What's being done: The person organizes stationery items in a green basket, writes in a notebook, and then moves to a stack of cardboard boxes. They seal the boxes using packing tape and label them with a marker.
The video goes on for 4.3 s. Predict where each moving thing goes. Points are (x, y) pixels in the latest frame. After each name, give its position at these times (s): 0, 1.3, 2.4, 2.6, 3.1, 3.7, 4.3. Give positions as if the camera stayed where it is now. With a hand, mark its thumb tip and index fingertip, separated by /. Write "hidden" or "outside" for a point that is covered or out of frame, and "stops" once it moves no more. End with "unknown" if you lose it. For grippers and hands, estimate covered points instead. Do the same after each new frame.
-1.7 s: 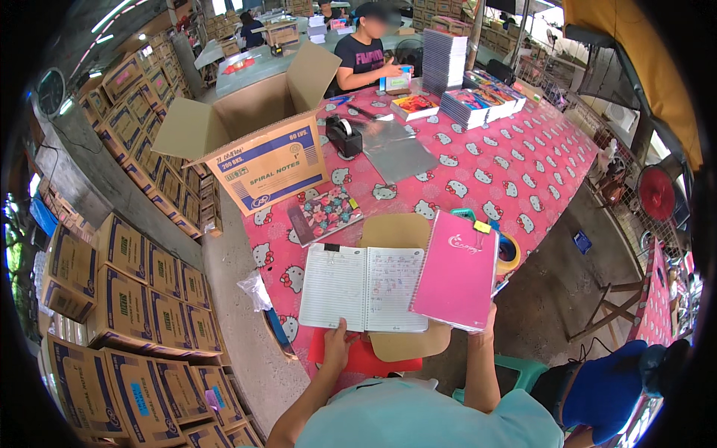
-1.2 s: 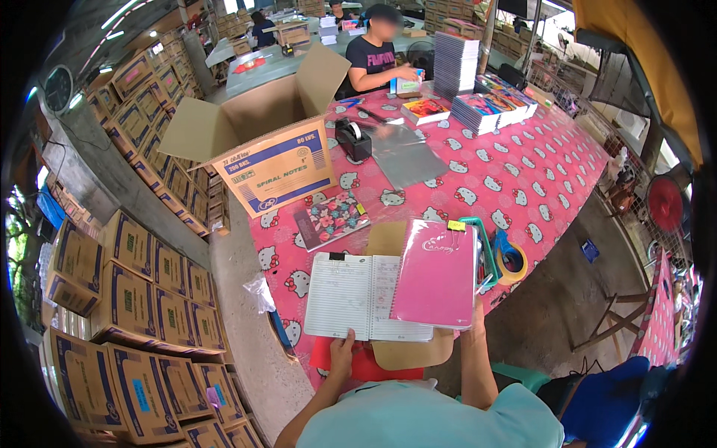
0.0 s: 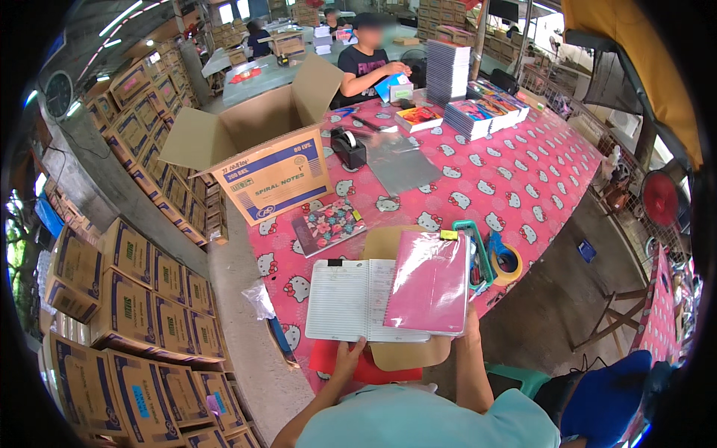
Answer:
pink spiral notebook: (428, 281) (399, 317) (383, 309) (362, 309) (380, 316) (368, 328) (364, 327)
lined notebook with black binder clip: (358, 300) (374, 262) stops
blue ballpoint pen: hidden (442, 316) (452, 301) (432, 300) (452, 301) (483, 302) (434, 298)
left hand: (362, 337)/(359, 331) (374, 346)/(359, 322) (347, 332)/(351, 322) (324, 332)/(325, 326) (359, 343)/(361, 337) (366, 401)/(371, 394) (387, 366)/(386, 347)
right hand: (470, 296)/(451, 289) (413, 329)/(414, 318) (431, 314)/(430, 307) (411, 314)/(413, 307) (431, 314)/(428, 310) (475, 290)/(461, 296) (420, 283)/(410, 290)

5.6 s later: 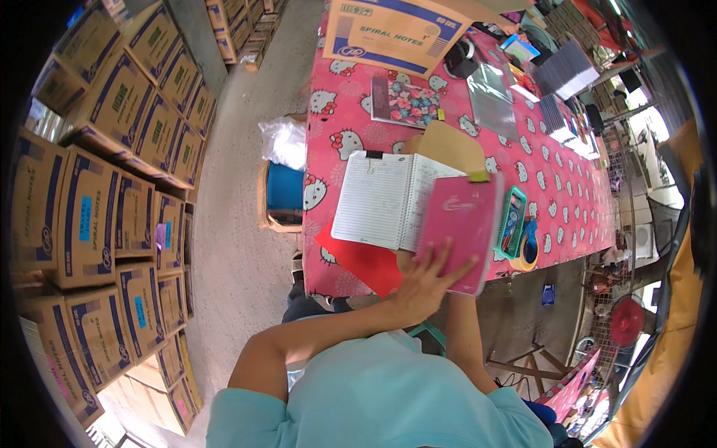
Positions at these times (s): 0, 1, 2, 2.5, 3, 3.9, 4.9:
pink spiral notebook: (459, 233) (424, 216) stops
lined notebook with black binder clip: (387, 202) (387, 202) (387, 202) (387, 202) (387, 202) (387, 202) (457, 175)
blue ballpoint pen: hidden (481, 261) (451, 249) (461, 252) (448, 248) (469, 251) (475, 263)
left hand: (443, 283)/(473, 259) (396, 276)/(409, 261) (409, 271)/(421, 252) (405, 274)/(422, 254) (404, 274)/(421, 251) (404, 275)/(422, 253) (374, 232)/(362, 215)
right hand: (484, 220)/(472, 211) (477, 235)/(467, 238) (435, 224)/(438, 242) (448, 228)/(446, 246) (437, 225)/(435, 244) (456, 233)/(454, 242) (467, 260)/(462, 259)

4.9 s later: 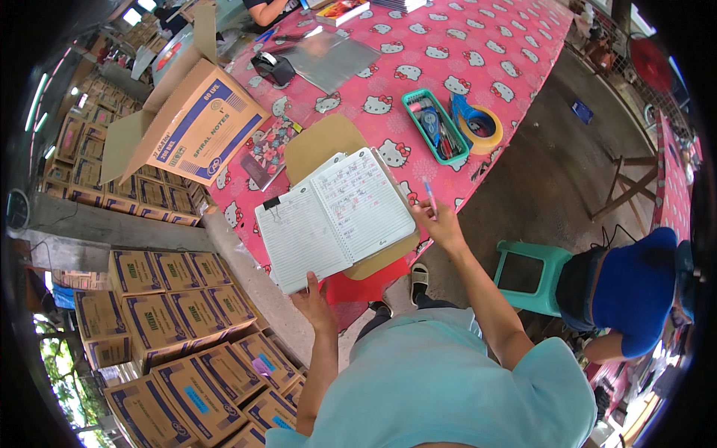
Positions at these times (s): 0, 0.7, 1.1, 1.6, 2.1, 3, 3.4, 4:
pink spiral notebook: (334, 221) (355, 209) (421, 186) (497, 200) (363, 218) (334, 226) (458, 248) (349, 197)
lined notebook with black binder clip: (327, 167) (290, 249) (316, 222) (305, 231) (289, 231) hidden hidden hidden
blue ballpoint pen: (430, 198) (419, 178) (515, 162) (613, 217) (445, 173) (371, 210) (521, 238) (378, 162)
left hand: (308, 274)/(297, 269) (331, 286)/(330, 279) (313, 282)/(324, 282) (282, 270)/(278, 261) (292, 263)/(294, 249) (322, 242)/(310, 233) (327, 233)/(307, 219) (290, 229)/(301, 224)
right hand: (415, 208)/(419, 205) (408, 201)/(404, 193) (494, 192)/(483, 173) (575, 242)/(571, 202) (425, 207)/(419, 183) (368, 232)/(373, 203) (491, 264)/(493, 240) (370, 184)/(382, 171)

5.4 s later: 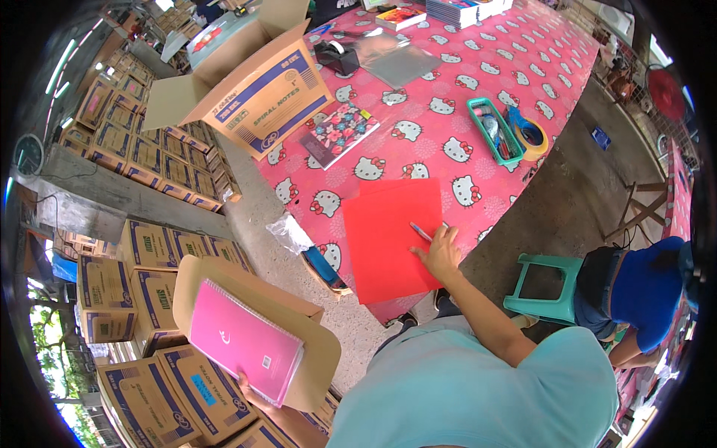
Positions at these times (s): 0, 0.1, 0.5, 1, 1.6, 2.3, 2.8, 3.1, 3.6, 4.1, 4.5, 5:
pink spiral notebook: (244, 340) (247, 351) (261, 351) (267, 345) (273, 330) (325, 280) (396, 221) (390, 229) (369, 238) (384, 226) stops
blue ballpoint pen: (421, 233) (408, 209) (379, 185) (358, 188) (368, 181) (434, 187) (441, 195) (430, 201) hidden hidden hidden hidden
brown cardboard folder: (258, 330) (252, 342) (250, 348) (248, 334) (255, 321) (311, 283) (394, 224) (391, 226) (388, 229) (378, 218) stops
red paper sheets: (392, 240) (392, 240) (393, 244) (388, 231) (402, 231) (400, 224) (462, 220) (462, 220) (462, 220) (462, 220) hidden hidden
green stationery basket: (495, 131) (495, 131) (495, 131) (495, 131) (495, 131) (495, 131) (495, 131) (495, 131) (495, 131) (495, 131) (492, 136) (463, 147)
left hand: (238, 375)/(244, 355) (242, 382)/(244, 364) (249, 386)/(251, 366) (254, 379)/(260, 362) (256, 365)/(264, 347) (296, 319)/(303, 301) (372, 243)/(360, 233) (372, 249)/(358, 239) (349, 261)/(332, 256) (483, 160)/(454, 120) (489, 146)/(477, 154) (459, 154)/(453, 168)
right hand: (416, 248)/(439, 229) (405, 232)/(422, 208) (395, 203)/(390, 185) (371, 186)/(363, 183) (387, 182)/(376, 175) (412, 212)/(434, 199) (432, 215)/(433, 204) (420, 214)/(423, 211) (426, 193)/(430, 186) (516, 130)/(525, 119) (502, 136)/(510, 112) (553, 127)/(535, 120)

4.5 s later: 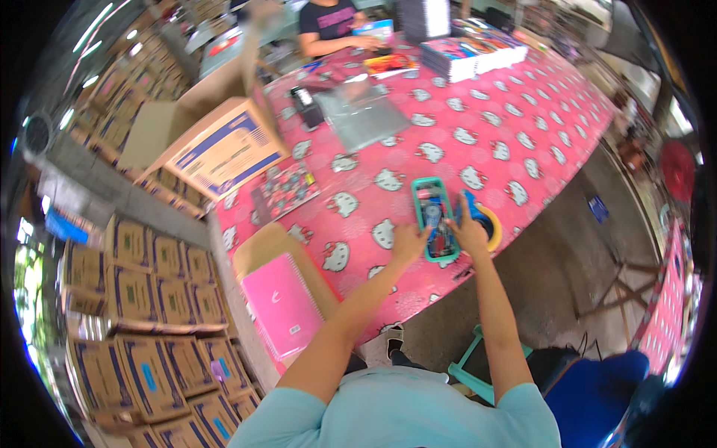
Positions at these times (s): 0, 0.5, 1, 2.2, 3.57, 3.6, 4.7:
green stationery basket: (436, 220) (364, 247) (215, 417) outside (151, 394) (153, 395) (193, 419)
blue packing tape dispenser: (482, 223) (475, 226) (274, 305) (210, 440) hidden hidden (214, 424)
left hand: (431, 230)/(417, 236) (366, 250)/(362, 261) (226, 400)/(237, 400) unknown
right hand: (447, 221)/(466, 194) (505, 224)/(487, 210) (300, 284)/(283, 252) (218, 446)/(223, 440) (156, 391)/(164, 384) (157, 392)/(165, 387) (207, 419)/(217, 413)

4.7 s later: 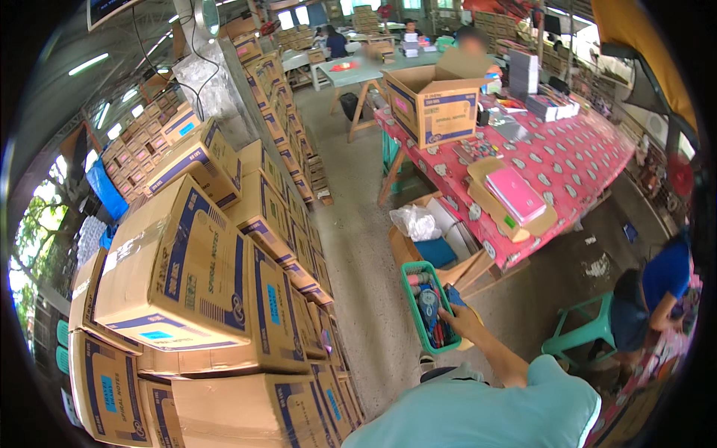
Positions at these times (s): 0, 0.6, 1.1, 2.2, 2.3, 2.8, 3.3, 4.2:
green stationery basket: (430, 307) (427, 247) (405, 187) (351, 153) (349, 150) (343, 111) (345, 92) (324, 71)
blue packing tape dispenser: (459, 308) (458, 252) (431, 201) (370, 159) (367, 153) (358, 110) (353, 89) (331, 67)
left hand: outside (316, 213)/(264, 214) (314, 131)/(297, 121) (303, 109)/(299, 107) (298, 119)/(295, 118) (313, 90)/(311, 90) (305, 48)/(310, 50) (290, 71)/(292, 71)
right hand: (440, 311)/(441, 312) (435, 251)/(438, 253) (407, 190)/(413, 196) (352, 153)/(357, 159) (351, 150)/(355, 155) (345, 110)/(349, 114) (345, 91)/(350, 93) (325, 69)/(327, 71)

